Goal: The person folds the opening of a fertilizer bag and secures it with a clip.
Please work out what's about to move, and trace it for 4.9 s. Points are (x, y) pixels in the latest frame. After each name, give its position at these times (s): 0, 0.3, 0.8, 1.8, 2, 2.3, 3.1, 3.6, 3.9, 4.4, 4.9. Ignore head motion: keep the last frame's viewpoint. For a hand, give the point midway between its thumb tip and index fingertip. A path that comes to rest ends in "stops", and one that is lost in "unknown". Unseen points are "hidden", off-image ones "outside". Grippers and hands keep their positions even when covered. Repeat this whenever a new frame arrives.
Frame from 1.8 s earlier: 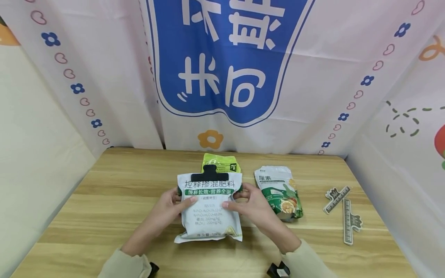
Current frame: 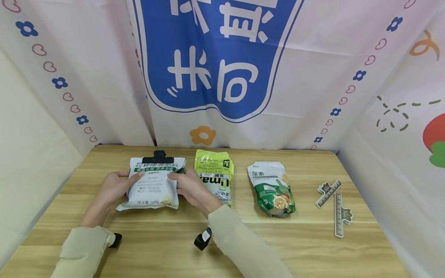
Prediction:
left hand: (132, 173) (129, 173) (127, 174) (128, 178) (126, 175) (124, 167) (159, 163) (169, 162) (176, 162) (186, 170) (194, 179)
right hand: (164, 175) (162, 172) (160, 170) (161, 172) (161, 172) (168, 169) (189, 162) (216, 162) (226, 165) (229, 174) (219, 179)

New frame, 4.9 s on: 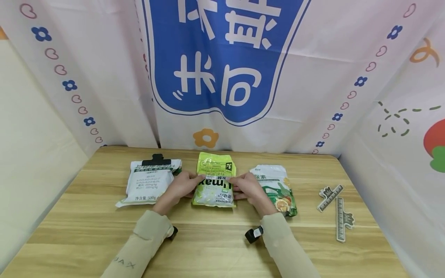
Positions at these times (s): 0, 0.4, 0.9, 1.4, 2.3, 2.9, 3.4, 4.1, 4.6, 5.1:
yellow-green Umax fertilizer bag: (215, 179) (215, 180) (215, 180) (217, 182) (219, 194) (221, 208) (219, 214) stops
left hand: (197, 181) (195, 182) (200, 181) (200, 182) (199, 196) (201, 210) (201, 218) (203, 204) (203, 207) (185, 200)
right hand: (221, 181) (221, 180) (222, 181) (224, 183) (229, 192) (230, 203) (228, 210) (229, 208) (231, 210) (234, 210)

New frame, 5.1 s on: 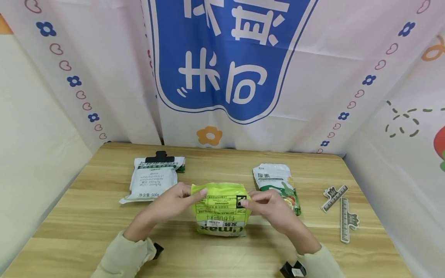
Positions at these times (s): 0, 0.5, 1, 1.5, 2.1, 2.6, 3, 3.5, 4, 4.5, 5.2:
yellow-green Umax fertilizer bag: (220, 212) (222, 211) (222, 212) (221, 211) (222, 217) (223, 218) (222, 219) (223, 223) (224, 224) (227, 216) (224, 221)
left hand: (189, 199) (197, 199) (203, 186) (199, 181) (206, 209) (204, 211) (208, 210) (215, 211) (212, 210) (214, 202) (208, 204)
right hand: (238, 209) (240, 211) (234, 200) (232, 204) (232, 207) (231, 207) (231, 208) (229, 208) (230, 205) (234, 201) (235, 200)

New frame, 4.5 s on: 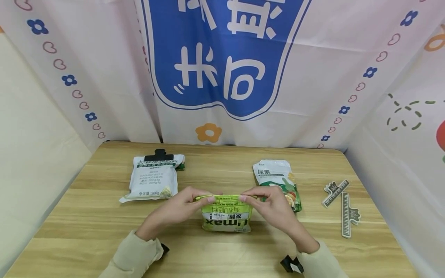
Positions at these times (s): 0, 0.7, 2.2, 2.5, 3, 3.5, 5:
silver crown-handled clip: (335, 192) (335, 192) (335, 192) (335, 192) (335, 192) (335, 192) (326, 186)
left hand: (213, 200) (207, 202) (201, 202) (202, 202) (203, 202) (205, 202) (208, 199)
right hand: (233, 199) (234, 197) (283, 184) (297, 181) (311, 178) (322, 178) (321, 181)

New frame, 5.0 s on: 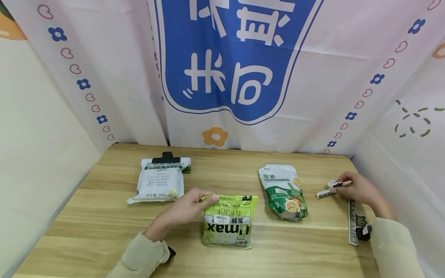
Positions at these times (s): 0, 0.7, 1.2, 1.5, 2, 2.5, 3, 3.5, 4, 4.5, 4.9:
silver crown-handled clip: (333, 190) (333, 184) (331, 178) (328, 181) (319, 183) (307, 185) (293, 186) (278, 190) (268, 193) (256, 197) (243, 200)
right hand: (327, 186) (328, 183) (327, 179) (323, 179) (313, 179) (302, 186) (294, 189) (278, 194) (268, 197) (257, 197) (248, 197)

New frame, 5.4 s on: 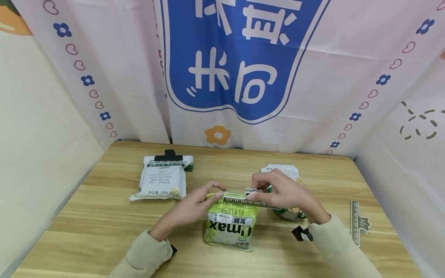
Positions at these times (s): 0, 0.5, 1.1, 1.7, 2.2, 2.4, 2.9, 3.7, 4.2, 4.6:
silver crown-handled clip: (249, 199) (247, 197) (246, 198) (238, 198) (233, 198) (233, 197) (233, 197) (233, 195) (233, 194) (235, 191)
left hand: (218, 191) (219, 201) (219, 217) (219, 216) (219, 216) (220, 216) (219, 215) (219, 213) (218, 212) (216, 217)
right hand: (246, 197) (240, 194) (240, 195) (232, 196) (226, 195) (225, 195) (227, 190) (244, 193) (232, 222) (235, 221)

